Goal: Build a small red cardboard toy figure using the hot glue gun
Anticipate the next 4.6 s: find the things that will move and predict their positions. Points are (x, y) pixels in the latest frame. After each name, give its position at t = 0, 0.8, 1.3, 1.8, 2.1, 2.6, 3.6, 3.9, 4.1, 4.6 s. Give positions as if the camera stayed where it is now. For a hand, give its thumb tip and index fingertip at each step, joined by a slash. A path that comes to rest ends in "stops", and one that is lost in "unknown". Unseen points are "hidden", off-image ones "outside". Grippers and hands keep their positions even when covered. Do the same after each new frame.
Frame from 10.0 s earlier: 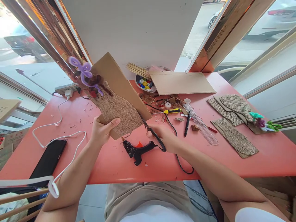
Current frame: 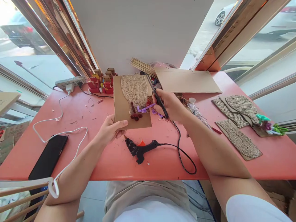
cardboard with twine vase and purple flowers: (133, 101) (124, 89) (134, 93) (133, 108) (132, 105) (133, 102) (119, 89) (127, 94) stops
black scissors: (157, 97) (142, 107) (159, 87) (148, 99) (162, 92) (169, 88) (145, 125) (147, 124) (148, 124) (145, 124)
left hand: (131, 123)/(123, 124) (134, 125)/(128, 136) (136, 129)/(122, 135) (126, 125)/(110, 128) (124, 122)/(113, 125) (111, 107)/(111, 118) (118, 108)/(112, 111) (126, 112)/(119, 115) (125, 113)/(120, 114) (126, 113)/(119, 117)
right hand: (154, 108)/(156, 102) (138, 114)/(146, 110) (148, 109)/(157, 102) (145, 108)/(148, 105) (147, 97)/(161, 99) (149, 95)/(162, 95) (136, 130)/(150, 131) (140, 132)/(149, 130) (140, 133)/(149, 130) (138, 133)/(145, 131)

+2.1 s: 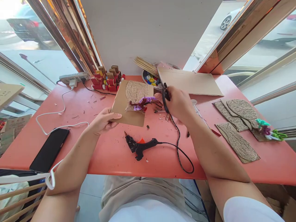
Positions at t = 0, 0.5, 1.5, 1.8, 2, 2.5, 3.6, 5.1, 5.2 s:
cardboard with twine vase and purple flowers: (134, 102) (136, 100) (122, 86) (130, 91) (131, 91) (131, 89) (132, 84) stops
black scissors: (164, 91) (171, 88) (146, 122) (148, 122) (148, 122) (146, 122) (145, 125) (143, 122) (142, 122)
left hand: (126, 118)/(114, 121) (114, 103)/(113, 114) (121, 104)/(115, 108) (128, 109)/(121, 111) (128, 109)/(122, 111) (128, 109)/(121, 113) (127, 111)/(123, 116) (122, 109)/(124, 119) (115, 105)/(120, 112)
right hand: (149, 95)/(163, 99) (151, 94)/(164, 95) (138, 127)/(151, 129) (140, 130)/(150, 128) (141, 130)/(150, 128) (138, 130)/(146, 128) (135, 130)/(149, 129) (134, 130)/(140, 135) (133, 131)/(138, 135)

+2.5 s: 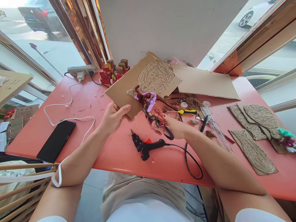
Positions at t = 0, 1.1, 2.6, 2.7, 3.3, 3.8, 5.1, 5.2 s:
cardboard with twine vase and purple flowers: (143, 85) (145, 80) (147, 80) (147, 79) (152, 88) (150, 91) (144, 82) (143, 83)
black scissors: (155, 121) (154, 124) (151, 121) (151, 121) (154, 125) (156, 128) (147, 122) (147, 121)
left hand: (139, 107)/(130, 110) (138, 108)/(132, 113) (134, 106)/(132, 116) (126, 101)/(129, 109) (136, 105)/(128, 113) (132, 103)/(128, 110) (124, 99)/(123, 110) (124, 98)/(124, 109)
right hand: (147, 129)/(154, 128) (144, 129)/(159, 129) (142, 128)/(147, 134) (141, 130)/(145, 134) unknown

